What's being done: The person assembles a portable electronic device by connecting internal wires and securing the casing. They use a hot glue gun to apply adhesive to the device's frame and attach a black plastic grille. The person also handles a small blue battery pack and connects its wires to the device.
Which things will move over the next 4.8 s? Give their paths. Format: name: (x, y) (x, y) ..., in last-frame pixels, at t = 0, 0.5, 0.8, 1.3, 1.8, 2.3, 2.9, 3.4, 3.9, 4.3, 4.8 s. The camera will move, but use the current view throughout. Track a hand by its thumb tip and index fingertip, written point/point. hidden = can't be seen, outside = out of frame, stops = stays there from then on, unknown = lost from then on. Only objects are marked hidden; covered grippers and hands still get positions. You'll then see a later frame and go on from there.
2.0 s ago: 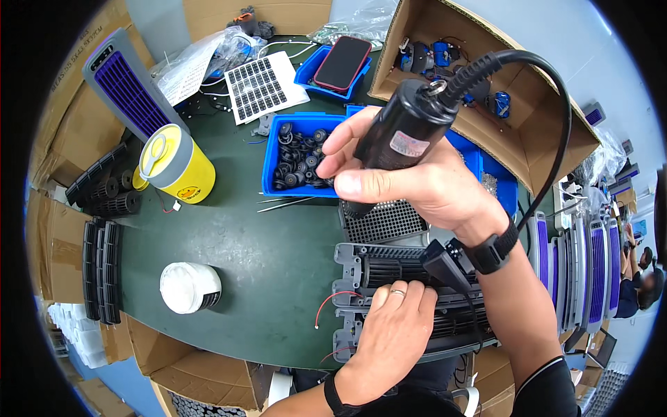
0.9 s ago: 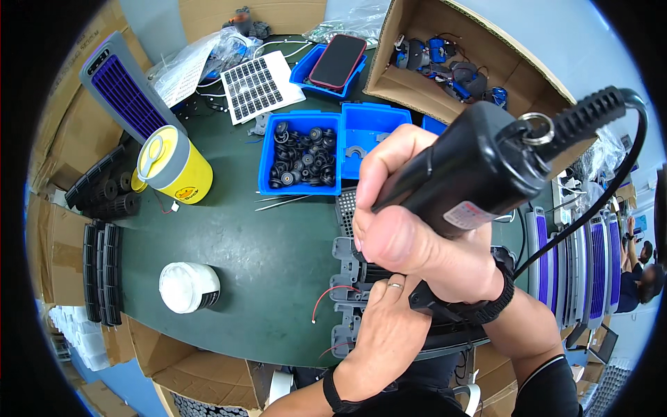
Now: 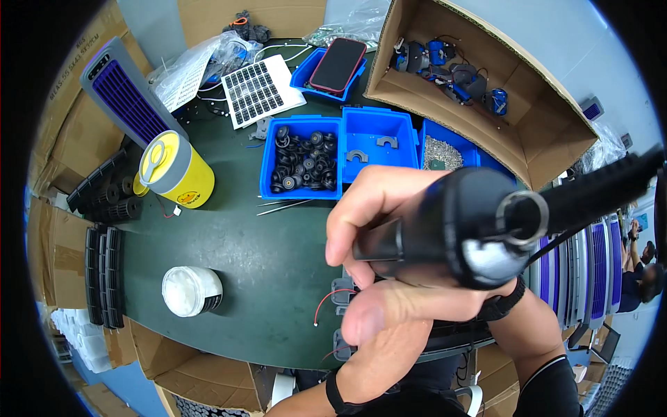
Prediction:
black electric screwdriver: (443, 231) (396, 151) (396, 148) (390, 145) (477, 182) (450, 243) (438, 281) (433, 237) (488, 215) (426, 135) (412, 137)
grey fan housing with black rotor: (345, 289) (405, 268) (403, 268) (403, 267) (410, 266) (356, 266) (347, 269) (409, 267) stops
grey fan housing with black rotor: (440, 336) (440, 336) (440, 336) (440, 336) (440, 336) (440, 336) (440, 336) (411, 339) (418, 340) (421, 321) (420, 321)
left hand: (408, 319)/(412, 310) (412, 317)/(425, 293) (412, 318)/(425, 293) (413, 316)/(426, 291) (419, 310)/(423, 298) (420, 308)/(434, 295) (426, 311)/(432, 296) (339, 338)/(329, 318) (363, 351)/(348, 321) (377, 334)/(355, 315) (373, 334)/(354, 316)
right hand: (336, 330)/(342, 234) (332, 170)/(350, 157) (334, 160)/(350, 156) (320, 168)/(343, 157) (485, 209)/(419, 152) (404, 323)/(392, 236) (350, 373)/(348, 289) (345, 350)/(346, 271) (362, 326)/(376, 238) (379, 122)/(378, 127) (357, 129)/(367, 134)

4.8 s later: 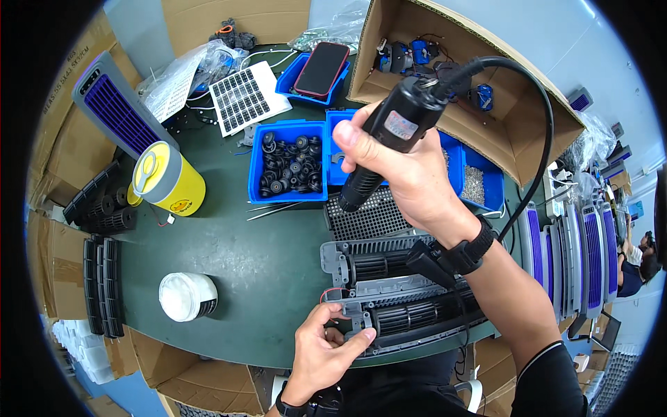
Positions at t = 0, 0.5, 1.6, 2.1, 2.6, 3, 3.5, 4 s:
black electric screwdriver: (391, 136) (376, 140) (464, 328) (459, 331) (477, 326) (388, 140) (379, 143) (527, 339)
grey fan housing with black rotor: (412, 317) (410, 316) (412, 328) (410, 332) (402, 332) (412, 315) stops
left hand: (366, 331)/(347, 314) (367, 330)/(348, 312) (374, 327)/(350, 306) (374, 328)/(351, 306) (373, 328)/(350, 306) (370, 328)/(350, 312) (371, 330)/(351, 312) (367, 317)/(353, 304)
right hand: (335, 131)/(347, 135) (316, 144)/(338, 150) (433, 411)/(427, 310) outside/(400, 337) outside/(413, 338) (331, 142)/(339, 132) (322, 146)/(333, 141) (535, 394)/(490, 291)

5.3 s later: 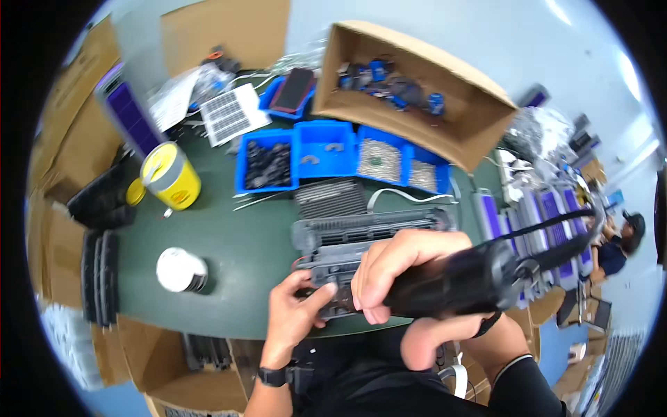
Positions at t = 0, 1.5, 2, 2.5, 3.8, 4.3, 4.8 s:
black electric screwdriver: (438, 284) (507, 247) stops
grey fan housing with black rotor: (370, 234) (365, 235) (460, 190) (466, 217) (492, 217) (505, 218) (505, 218)
grey fan housing with black rotor: (349, 287) (380, 285) (402, 239) (422, 236) (386, 228) (382, 231) (390, 233)
left hand: (333, 287)/(323, 277) (343, 296)/(312, 270) (423, 215)/(426, 100) (455, 235)/(456, 123) (388, 272)/(393, 267) (342, 282)/(316, 248) (395, 270)/(381, 231)
right hand: (420, 379)/(369, 289) (403, 223)/(403, 217) (459, 228)/(464, 224) (489, 249)/(506, 220) (460, 251)/(471, 242) (487, 289)/(507, 277) (492, 270)/(505, 256)

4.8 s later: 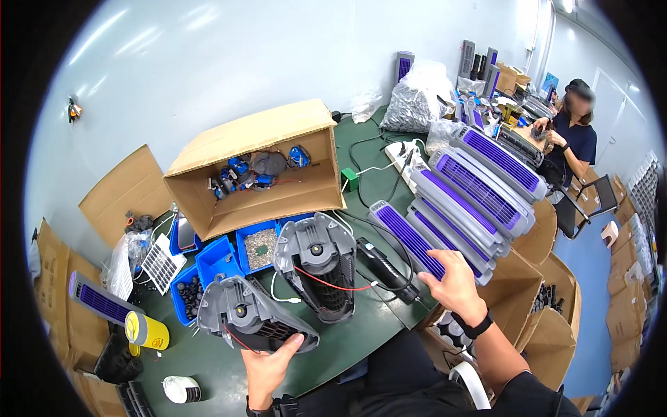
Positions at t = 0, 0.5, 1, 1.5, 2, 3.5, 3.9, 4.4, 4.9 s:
blue battery pack with wires: (299, 156) (299, 156) (301, 164) (302, 170) (303, 176) (312, 390) (317, 392) stops
left hand: (300, 336)/(273, 312) (314, 358)/(295, 335) (290, 364)/(268, 345) (293, 367)/(269, 345) (292, 356)/(274, 344) (302, 397)/(288, 378) (304, 393)/(293, 375) (307, 385)/(300, 382) (306, 387)/(299, 383)
right hand: (423, 275)/(431, 253) (341, 217)/(342, 186) (290, 168)/(285, 156) (291, 176)/(289, 155) (294, 160)/(298, 147) (323, 375)/(308, 363) (326, 385)/(315, 372) (324, 385)/(317, 370) (325, 384)/(311, 371)

